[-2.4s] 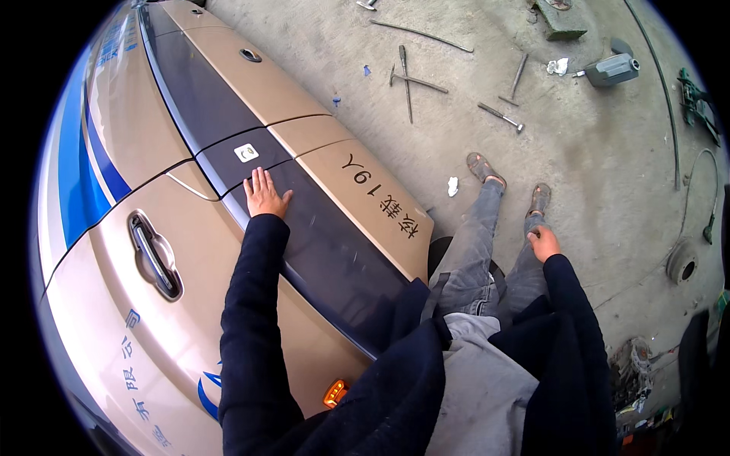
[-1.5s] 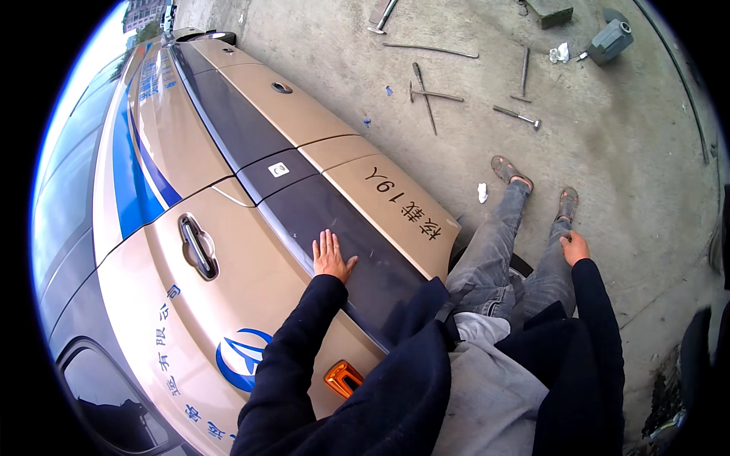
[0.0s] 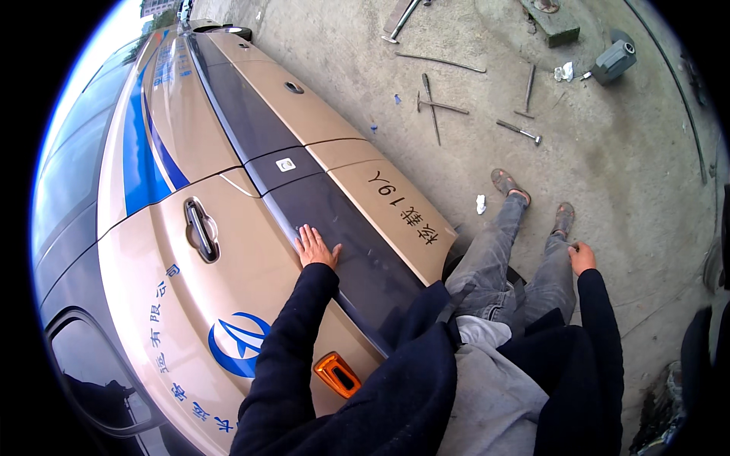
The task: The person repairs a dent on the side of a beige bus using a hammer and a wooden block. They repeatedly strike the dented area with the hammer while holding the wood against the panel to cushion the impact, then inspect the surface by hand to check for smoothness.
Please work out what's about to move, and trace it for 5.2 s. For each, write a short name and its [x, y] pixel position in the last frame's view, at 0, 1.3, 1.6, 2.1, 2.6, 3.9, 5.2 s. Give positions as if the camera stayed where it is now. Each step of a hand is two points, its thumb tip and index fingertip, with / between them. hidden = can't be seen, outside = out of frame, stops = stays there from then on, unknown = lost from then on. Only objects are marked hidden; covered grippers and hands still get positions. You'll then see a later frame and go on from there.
left hand: [340, 245]/[312, 227] [349, 199]/[327, 180] unknown
right hand: [569, 248]/[572, 248] [552, 259]/[555, 260] [548, 242]/[551, 243] [560, 254]/[562, 256] [553, 237]/[555, 239] [571, 244]/[573, 244] [578, 241]/[580, 241]

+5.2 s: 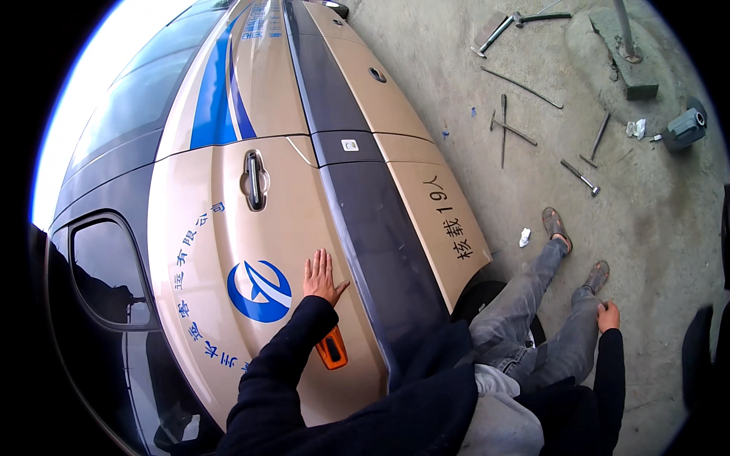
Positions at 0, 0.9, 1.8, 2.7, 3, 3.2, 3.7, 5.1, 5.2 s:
left hand: [349, 280]/[328, 253] [338, 237]/[313, 214] [308, 250]/[280, 230] [456, 326]/[447, 303] [476, 331]/[470, 319] [475, 325]/[465, 310] [353, 282]/[332, 254] unknown
right hand: [601, 304]/[603, 305] [587, 292]/[588, 294] [584, 280]/[586, 281] [597, 267]/[598, 267] [602, 278]/[604, 279] [609, 289]/[611, 288] [569, 283]/[573, 283] [611, 315]/[616, 314] [618, 311]/[621, 310]

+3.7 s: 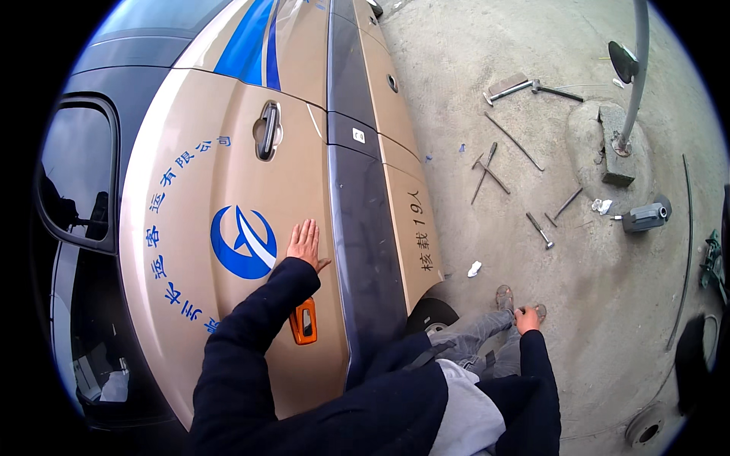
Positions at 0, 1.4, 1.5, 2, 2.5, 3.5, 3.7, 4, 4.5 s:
right hand: [518, 310]/[521, 311] [551, 344]/[554, 344] [556, 342]/[559, 342] [567, 331]/[570, 329] [580, 365]/[584, 361] [588, 414]/[593, 405] [602, 409]/[608, 401] [582, 415]/[588, 408] [555, 430]/[559, 421]

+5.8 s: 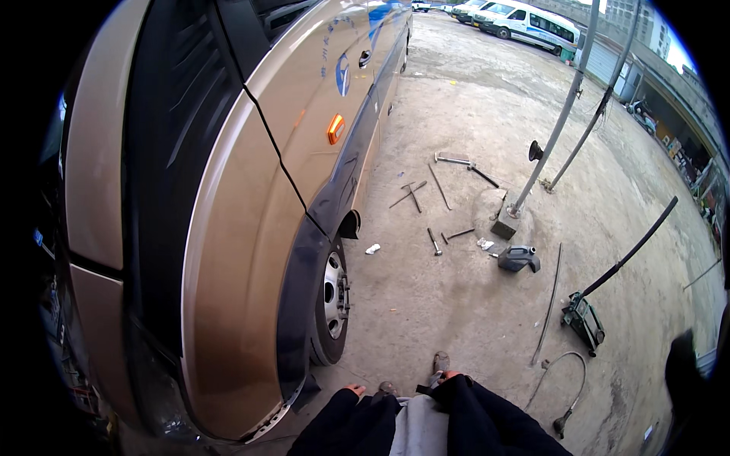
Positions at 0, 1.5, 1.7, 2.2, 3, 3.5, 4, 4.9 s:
left hand: [365, 386]/[362, 390] [376, 389]/[370, 390] [378, 391]/[372, 393] [364, 389]/[361, 393] [365, 386]/[360, 388] [370, 388]/[364, 390] [371, 387]/[366, 390] [363, 315]/[351, 298]

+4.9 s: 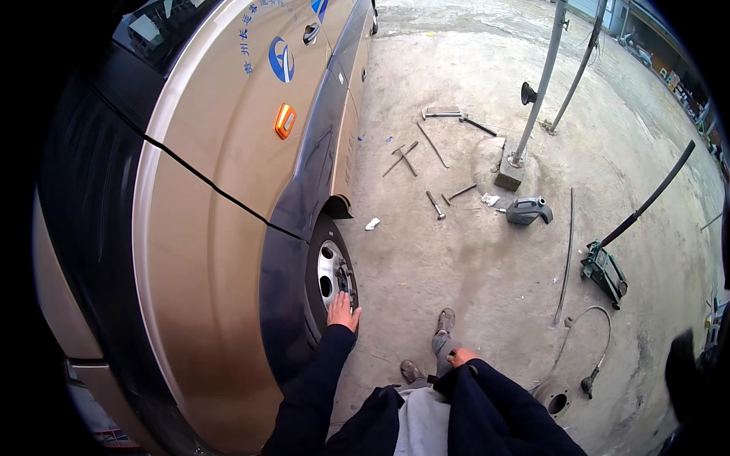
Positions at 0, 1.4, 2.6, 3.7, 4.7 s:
metal pick hammer with pointed head: [407, 161] [407, 161] [402, 158] [357, 84] [346, 78]
left hand: [361, 309]/[346, 293] [332, 108]/[324, 89] [329, 111]/[318, 94] [332, 118]/[322, 101] [333, 121]/[322, 102]
right hand: [446, 358]/[451, 356] [425, 217]/[425, 222] [404, 175]/[408, 174] [356, 109]/[357, 109] [348, 105]/[347, 95]

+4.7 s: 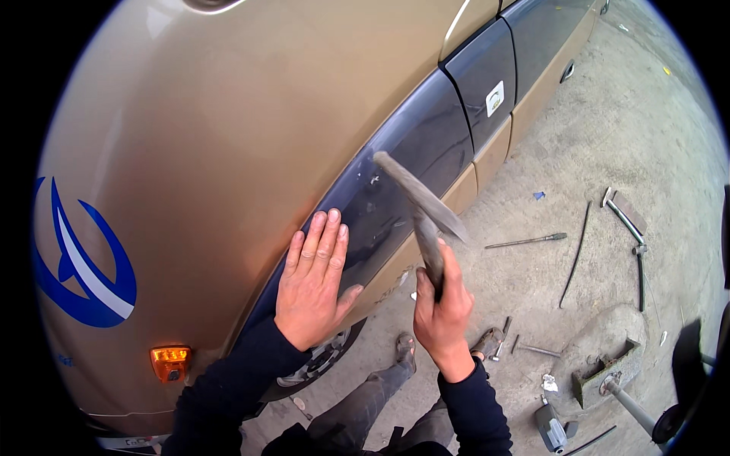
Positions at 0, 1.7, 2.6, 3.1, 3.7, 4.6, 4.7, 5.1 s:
metal pick hammer with pointed head: [430, 246] [498, 254] [609, 345] [602, 347] [613, 362] [616, 385] [612, 380] [582, 378]
left hand: [353, 290]/[343, 226] [367, 263]/[364, 197] [369, 245]/[388, 185] [361, 254]/[389, 202] [424, 197]/[453, 152] [408, 206]/[425, 145] [421, 166]/[432, 103] [449, 150]/[459, 94]
right hand: [418, 271]/[439, 237] [459, 286]/[472, 265] [495, 336]/[501, 323] [492, 336]/[497, 324] [496, 345]/[495, 337] [518, 350]/[514, 347] [516, 345]/[512, 344] [500, 355]/[499, 357]

